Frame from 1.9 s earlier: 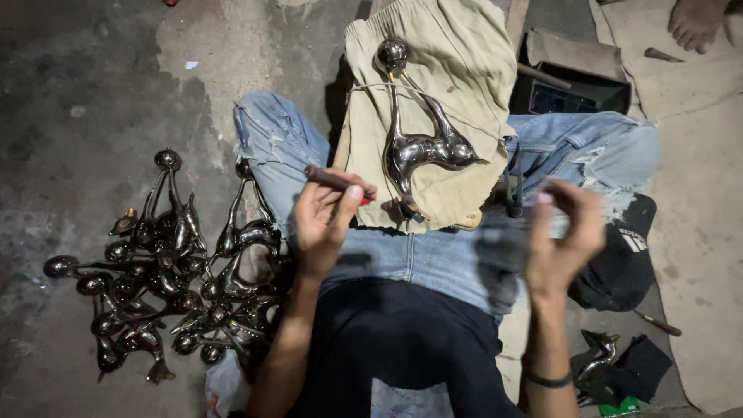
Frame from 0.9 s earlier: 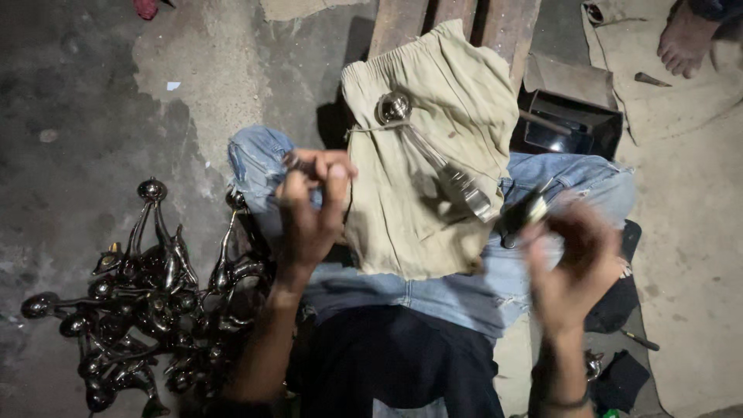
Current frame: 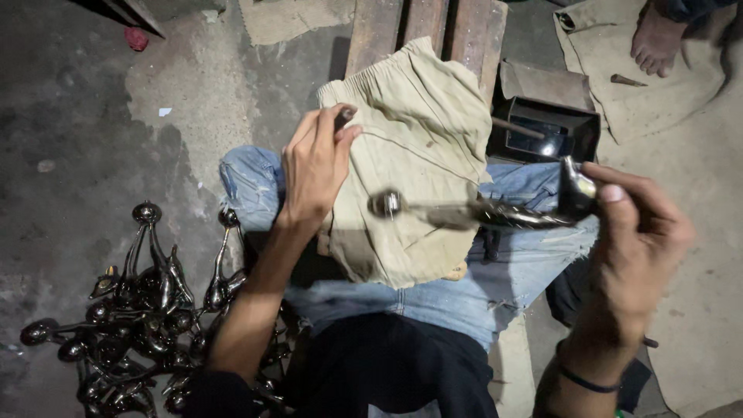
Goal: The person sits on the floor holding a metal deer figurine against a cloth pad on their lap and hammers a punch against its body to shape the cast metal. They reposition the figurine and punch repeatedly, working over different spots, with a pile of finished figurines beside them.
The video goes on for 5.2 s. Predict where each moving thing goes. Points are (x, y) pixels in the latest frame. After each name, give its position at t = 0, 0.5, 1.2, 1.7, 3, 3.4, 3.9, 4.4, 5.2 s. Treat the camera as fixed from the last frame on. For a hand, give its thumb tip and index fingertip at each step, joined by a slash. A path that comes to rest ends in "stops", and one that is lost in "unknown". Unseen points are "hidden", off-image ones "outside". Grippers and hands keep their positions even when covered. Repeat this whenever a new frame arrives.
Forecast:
shiny metal deer figurine: (499, 214) (449, 280) (425, 285) (424, 276) (417, 287) stops
dark metal punch with red tip: (345, 116) (397, 292) (387, 295) (377, 284) (382, 182) (419, 187) (418, 187) (469, 204) (493, 214)
thin pale string: (412, 151) (406, 148) (406, 148) (397, 164) (397, 261) stops
left hand: (354, 130)/(344, 113) (418, 320)/(405, 298) (418, 315)/(399, 318) (411, 301)/(387, 300) (382, 213)/(379, 174) (426, 217)/(430, 193) (426, 217)/(430, 177) (457, 223)/(483, 186) (471, 228)/(504, 192)
right hand: (608, 186)/(595, 173) (455, 207)/(438, 218) (465, 180)/(470, 159) (452, 189)/(461, 177) (490, 255)/(507, 232) (528, 257)/(544, 240) (564, 274)/(570, 260) (515, 305)/(526, 279) (600, 276)/(599, 269)

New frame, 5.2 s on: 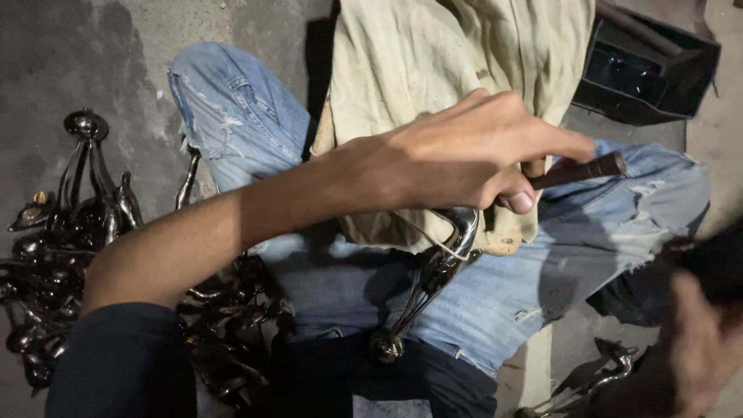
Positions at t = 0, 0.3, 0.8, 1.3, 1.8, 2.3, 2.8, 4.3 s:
dark metal punch with red tip: (563, 175) (570, 171) (575, 193) (570, 212) (558, 222) (532, 71) (509, 146) (536, 184)
wooden mallet stick: (714, 267) (722, 206) (672, 209) (732, 301) outside (538, 288) (345, 306) (622, 266)
left hand: (527, 192)/(587, 144) (527, 174)/(584, 137) (535, 185)/(595, 168) (534, 209)/(595, 198) (531, 217)/(584, 215) (513, 112)/(552, 76) (478, 164)/(532, 126) (477, 173)/(545, 164)
right hand: (666, 268)/(663, 259) (663, 238)/(720, 182) (629, 259)/(736, 226) (660, 303)/outside (690, 327)/(734, 306) (483, 308)/(509, 282) (393, 324)/(408, 291) (527, 275)/(565, 266)

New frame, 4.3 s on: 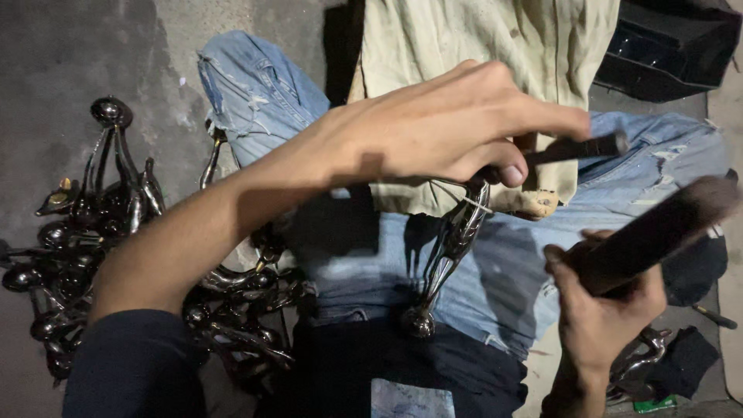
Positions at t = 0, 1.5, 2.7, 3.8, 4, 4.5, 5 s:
dark metal punch with red tip: (563, 152) (560, 194) (547, 187) (543, 175) (543, 182) (547, 181) (541, 197)
wooden mallet stick: (650, 238) (689, 242) (676, 210) (676, 240) (686, 234) (713, 231) (650, 220)
left hand: (503, 145)/(571, 132) (541, 180)/(581, 186) (493, 161)/(567, 170) (492, 156)/(570, 156) (516, 165)/(571, 171) (515, 172)/(584, 167) (478, 171)/(548, 174)
right hand: (551, 253)/(590, 242) (666, 240)/(684, 227) (643, 214)/(682, 190) (623, 222)/(674, 212) (640, 223)/(678, 204) (699, 244)/(703, 208) (645, 219)/(666, 203)

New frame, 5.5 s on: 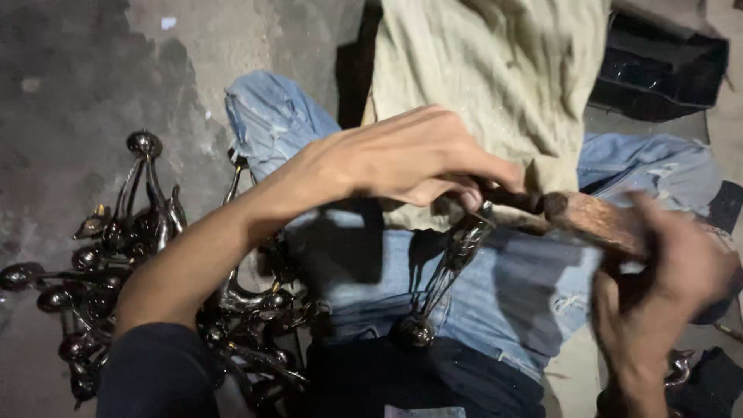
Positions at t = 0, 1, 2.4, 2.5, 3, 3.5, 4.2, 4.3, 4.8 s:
dark metal punch with red tip: (513, 200) (518, 130) (525, 142) (526, 140) (528, 144) (532, 151) (543, 158) (538, 159) (542, 165)
wooden mallet stick: (604, 226) (661, 127) (699, 98) (696, 115) (690, 138) (699, 118) (657, 147) (646, 136) (661, 146)
left hand: (471, 184)/(518, 184) (480, 147)/(518, 106) (472, 151)/(525, 119) (475, 152)/(525, 120) (482, 154)/(533, 126) (485, 156)/(532, 130) (499, 157)/(550, 145) (491, 163)/(540, 152) (501, 172)/(548, 166)
right hand: (632, 253)/(647, 220) (653, 170)/(668, 153) (655, 150)/(670, 94) (647, 154)/(659, 100) (658, 153)/(663, 111) (655, 183)/(650, 118) (676, 189)/(687, 145) (661, 182)/(682, 128) (717, 182)/(696, 161)

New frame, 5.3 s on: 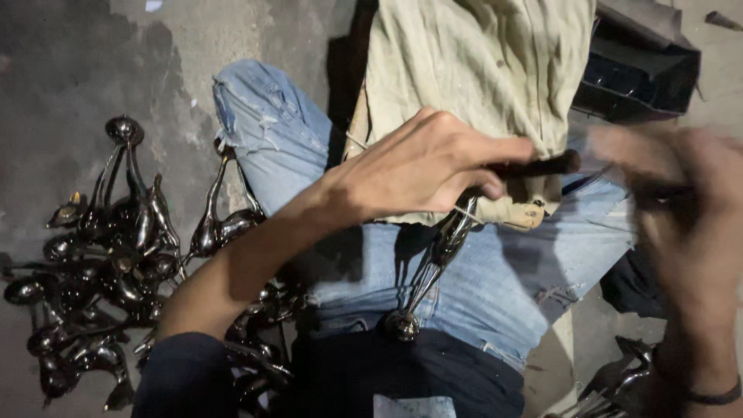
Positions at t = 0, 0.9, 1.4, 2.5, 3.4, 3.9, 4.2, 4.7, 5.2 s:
dark metal punch with red tip: (531, 167) (523, 175) (523, 176) (507, 177) (537, 165) (539, 179) (543, 201) (552, 199) (556, 197)
wooden mallet stick: (641, 159) (655, 156) (693, 166) (668, 178) (638, 243) (644, 233) (646, 279) (629, 236) (654, 277)
left hand: (497, 168)/(541, 156) (469, 161)/(534, 159) (470, 165)/(526, 167) (447, 171)/(512, 162) (494, 170)/(545, 146) (497, 175)/(545, 166) (502, 191)/(554, 190) (514, 185)/(570, 181) (514, 183)/(571, 179)
right hand: (656, 191)/(664, 161) (657, 186)/(655, 173) (651, 192)/(648, 157) (646, 216)/(662, 159) (583, 233)/(608, 227) (608, 244)/(663, 230) (594, 257)/(649, 243) (631, 243)/(687, 245) (614, 259)/(672, 242)

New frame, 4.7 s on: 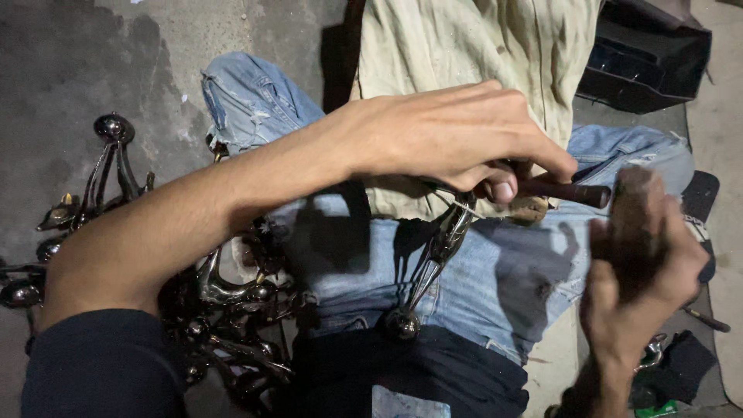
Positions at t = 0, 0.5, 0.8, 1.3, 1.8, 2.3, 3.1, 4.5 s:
dark metal punch with red tip: (555, 190) (560, 187) (562, 192) (566, 187) (563, 181) (558, 184) (553, 189) (541, 180)
wooden mallet stick: (635, 226) (661, 268) (632, 237) (692, 244) (690, 240) (709, 226) (705, 216) (720, 236)
left hand: (515, 176)/(574, 171) (515, 174)/(575, 168) (514, 170)/(571, 167) (517, 171)/(567, 175) (516, 173)/(576, 169) (516, 173)/(567, 170) (507, 175)/(565, 173) (490, 181)/(538, 176)
right hand: (637, 233)/(695, 234) (619, 250)/(680, 231) (602, 230)/(653, 215) (629, 236)/(671, 208) (630, 225)/(665, 207) (653, 209)/(706, 192) (633, 214)/(666, 199) (662, 211)/(715, 201)

